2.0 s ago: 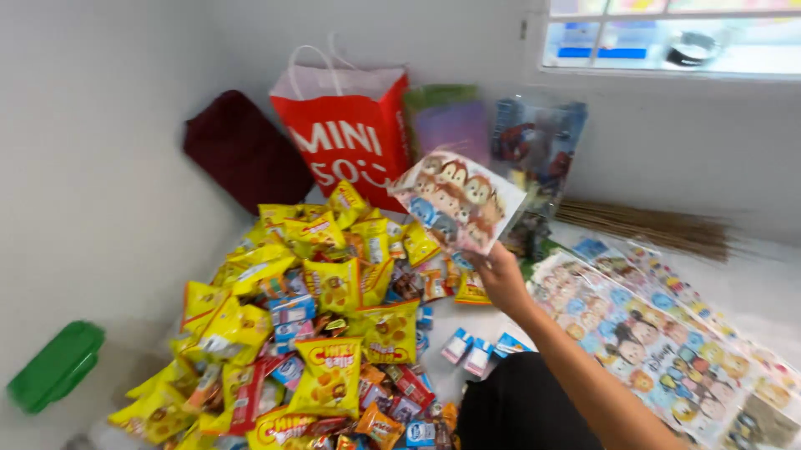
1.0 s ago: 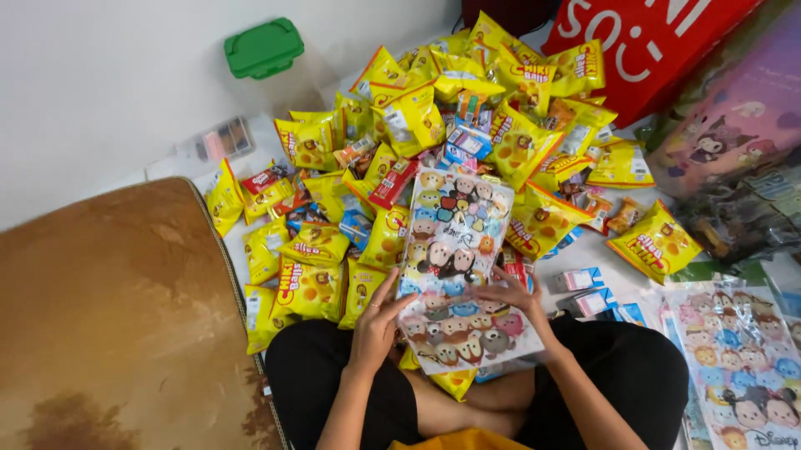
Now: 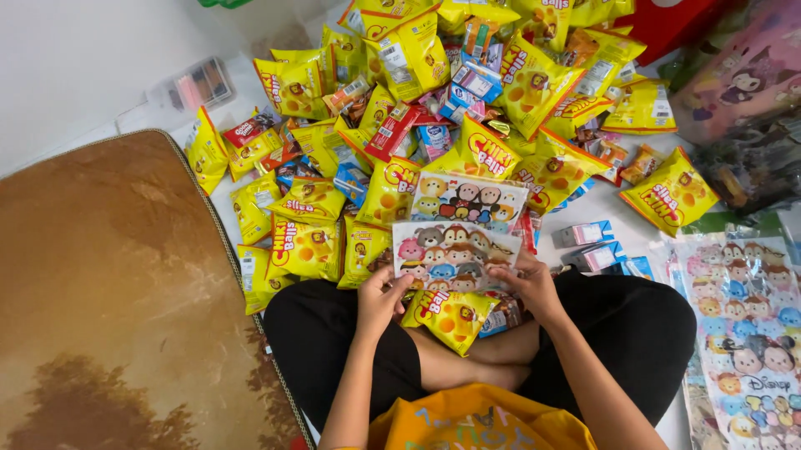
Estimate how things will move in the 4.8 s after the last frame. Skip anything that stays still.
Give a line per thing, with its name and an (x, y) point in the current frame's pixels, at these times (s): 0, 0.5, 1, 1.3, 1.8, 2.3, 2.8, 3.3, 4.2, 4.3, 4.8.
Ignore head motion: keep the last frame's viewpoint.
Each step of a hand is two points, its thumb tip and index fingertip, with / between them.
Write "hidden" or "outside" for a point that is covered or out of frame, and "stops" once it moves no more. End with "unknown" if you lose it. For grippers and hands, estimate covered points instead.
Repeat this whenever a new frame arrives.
Disney Tsum Tsum plastic gift bag: (461, 235) (456, 238) (460, 240) (435, 231) (405, 219) (424, 213) (428, 210) (423, 194) (437, 205) stops
pink and blue milk carton: (597, 256) (597, 256) (597, 256) (597, 256) (597, 256) (588, 248) (546, 224) (457, 215) (423, 247) (421, 251) (417, 258)
left hand: (413, 278)/(409, 271) (420, 309)/(401, 259) (409, 310)/(424, 295) (404, 307)/(421, 278) (377, 305)/(384, 259) (389, 293)/(396, 243) (396, 281)/(396, 234) (404, 264)/(398, 221) (407, 263)/(402, 217) (410, 260)/(402, 218) (393, 263)/(390, 220)
right hand: (484, 270)/(488, 266) (474, 291)/(479, 275) (480, 283)/(480, 266) (471, 261)/(475, 256) (517, 242)/(521, 207) (570, 248)/(597, 236) (579, 219)/(562, 232) (466, 231)/(447, 219) (439, 263)/(432, 235) (438, 264)/(426, 237) (430, 248)/(416, 232)

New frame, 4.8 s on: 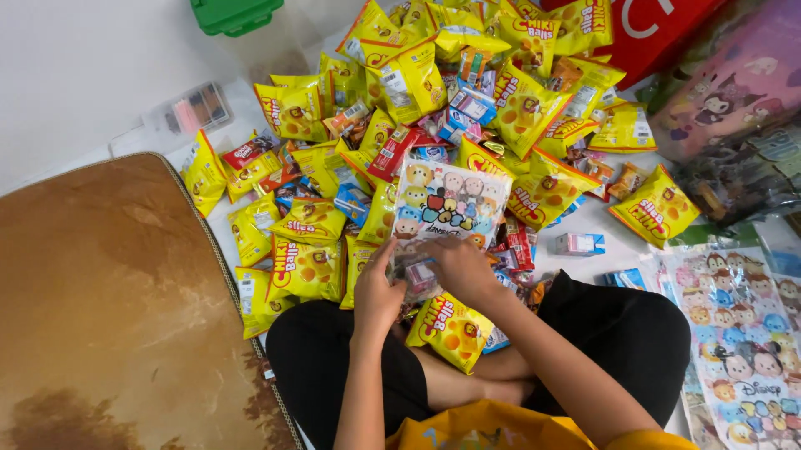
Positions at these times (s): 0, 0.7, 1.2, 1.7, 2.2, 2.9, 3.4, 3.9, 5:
pink and blue milk carton: (421, 275) (433, 267) (432, 274) (433, 276) (431, 277) (433, 277) (430, 281) (434, 276) (452, 268)
red Good Time cookie packet: (516, 235) (516, 235) (524, 240) (497, 189) (423, 221) (418, 263) (417, 265) (417, 261) (429, 256)
left hand: (398, 280)/(394, 238) (396, 285)/(395, 239) (396, 286)/(395, 240) (399, 286)/(398, 243) (399, 278)/(402, 249) (302, 382)/(312, 351) unknown
right hand: (433, 264)/(420, 249) (498, 269)/(503, 250) (545, 258)/(545, 251) (514, 220)/(513, 211) (436, 243)/(441, 229) (444, 256)/(440, 252) (443, 253)/(440, 249) (441, 257)/(437, 251) (483, 271)/(505, 240)

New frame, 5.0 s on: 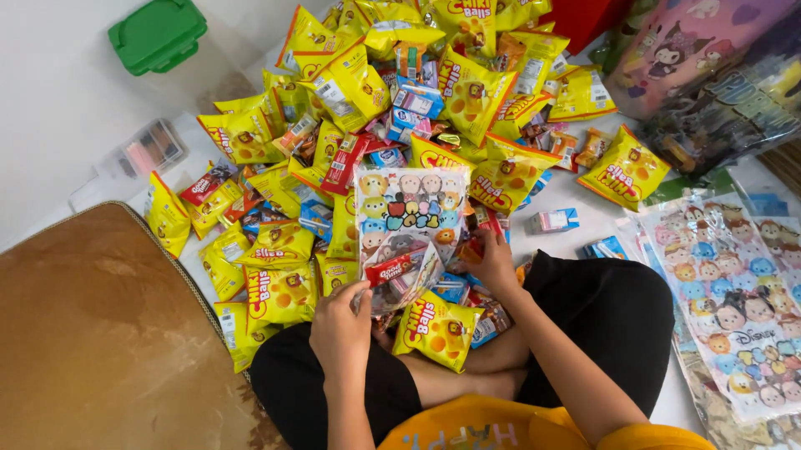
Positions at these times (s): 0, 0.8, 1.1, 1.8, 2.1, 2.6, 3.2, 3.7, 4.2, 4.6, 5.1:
Disney Tsum Tsum plastic gift bag: (407, 233) (403, 241) (397, 246) (394, 235) (400, 232) (398, 235) (404, 239) stops
red Good Time cookie packet: (390, 269) (384, 274) (387, 274) (384, 275) (380, 278) (377, 280) (386, 273) (397, 269) stops
orange snack packet: (473, 249) (500, 231) (502, 195) (399, 224) (383, 262) (393, 291) (398, 286) stops
right hand: (459, 268)/(476, 232) (499, 238)/(511, 229) (518, 204)/(526, 192) (415, 238)/(422, 224) (411, 265)/(403, 250) (413, 279)/(410, 269) (514, 245)/(510, 238) (508, 260)/(514, 259) (507, 263)/(513, 259) (509, 267)/(509, 266) (520, 256)/(516, 259)

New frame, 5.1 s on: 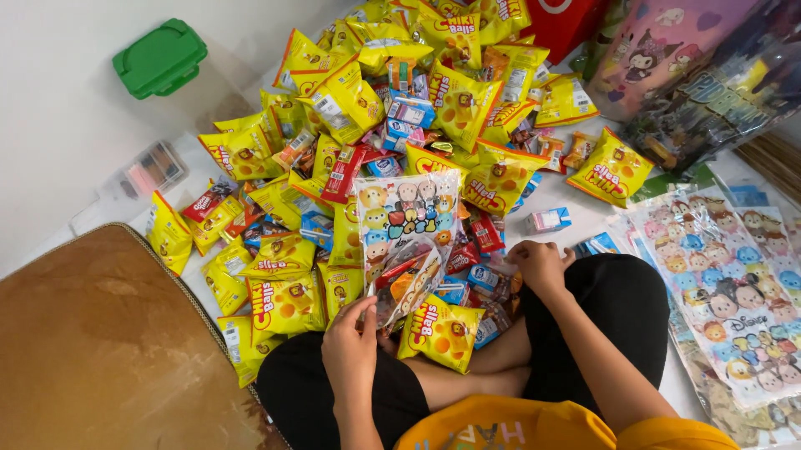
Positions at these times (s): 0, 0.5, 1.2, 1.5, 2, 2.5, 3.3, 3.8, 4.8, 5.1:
small pink candy packet: (501, 264) (431, 239) (389, 307) hidden hidden hidden hidden hidden hidden hidden
blue and brown milk carton: hidden hidden hidden hidden hidden (500, 237) (496, 250) (526, 228) (560, 218) (560, 218)
yellow Chiki Balls bag: (498, 177) (498, 177) (498, 177) (498, 177) (498, 177) (498, 177) (498, 177) (511, 185) (539, 176) (539, 176)
red Good Time cookie packet: (486, 234) (486, 234) (486, 234) (486, 234) (486, 234) (486, 234) hidden hidden (521, 234) (536, 228)
left hand: (370, 310)/(376, 299) (370, 311)/(374, 297) (369, 312)/(373, 298) (369, 311)/(373, 297) (373, 314)/(378, 301) (382, 323)/(384, 309) (385, 325)/(386, 310) (384, 325)/(386, 310) (379, 326)/(379, 310) (377, 326)/(378, 310)
right hand: (515, 256)/(511, 259) (445, 236)/(444, 235) (395, 292)/(389, 290) (411, 264)/(408, 262) (478, 237)/(477, 235) (524, 245)/(521, 233) (500, 264)/(506, 239) (519, 243)/(531, 224) (504, 273)/(489, 258) (514, 262)/(507, 252)

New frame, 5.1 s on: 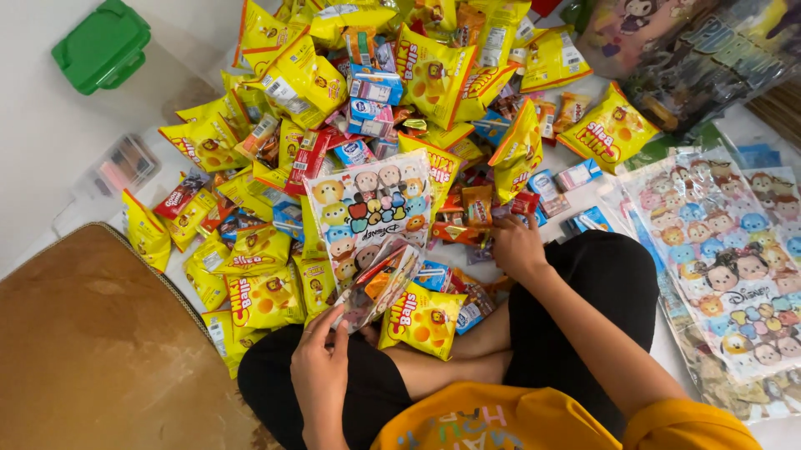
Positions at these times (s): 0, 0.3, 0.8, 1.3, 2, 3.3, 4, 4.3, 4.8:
orange snack packet: (377, 285) (377, 284) (378, 282) (374, 280) (373, 278) (374, 280) (375, 275) stops
small dark candy packet: hidden hidden hidden hidden hidden (400, 167) (355, 276) hidden hidden
right hand: (498, 242)/(491, 231) (456, 264)/(435, 244) (460, 204)/(452, 200) (480, 189)/(474, 178) (478, 190)/(470, 179) (421, 177)/(420, 176) (368, 270)/(367, 265) (360, 294)/(360, 294) (387, 311)/(372, 265)

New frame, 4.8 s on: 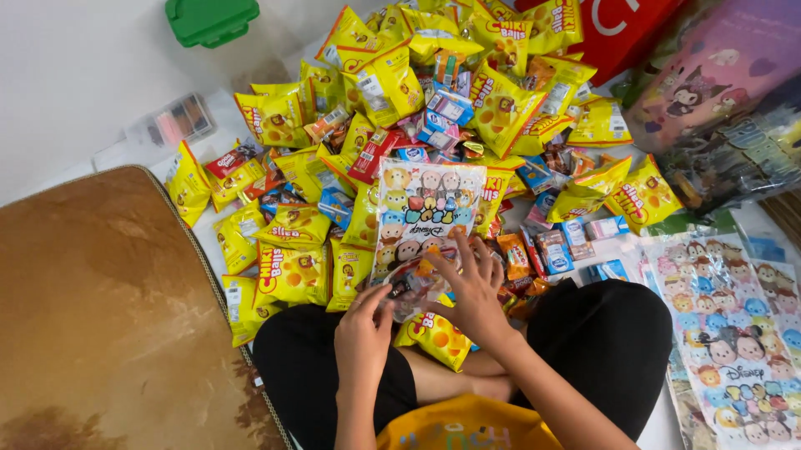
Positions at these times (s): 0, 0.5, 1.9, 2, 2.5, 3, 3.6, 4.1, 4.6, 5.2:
orange snack packet: (428, 262) (425, 267) (427, 287) (427, 286) (426, 284) (427, 286) (427, 286) (428, 286) hidden hidden
long red-orange wafer packet: hidden hidden hidden hidden hidden (493, 295) (507, 242) (482, 199) (417, 273) (432, 277)
right hand: (425, 306)/(425, 259) (430, 317)/(429, 286) (513, 281)/(529, 255) (510, 281)/(527, 255) (524, 299)/(521, 258) (499, 300)/(504, 282) (517, 250)/(522, 248) (502, 218)/(499, 211) (433, 273)/(422, 264) (465, 267)/(466, 266)

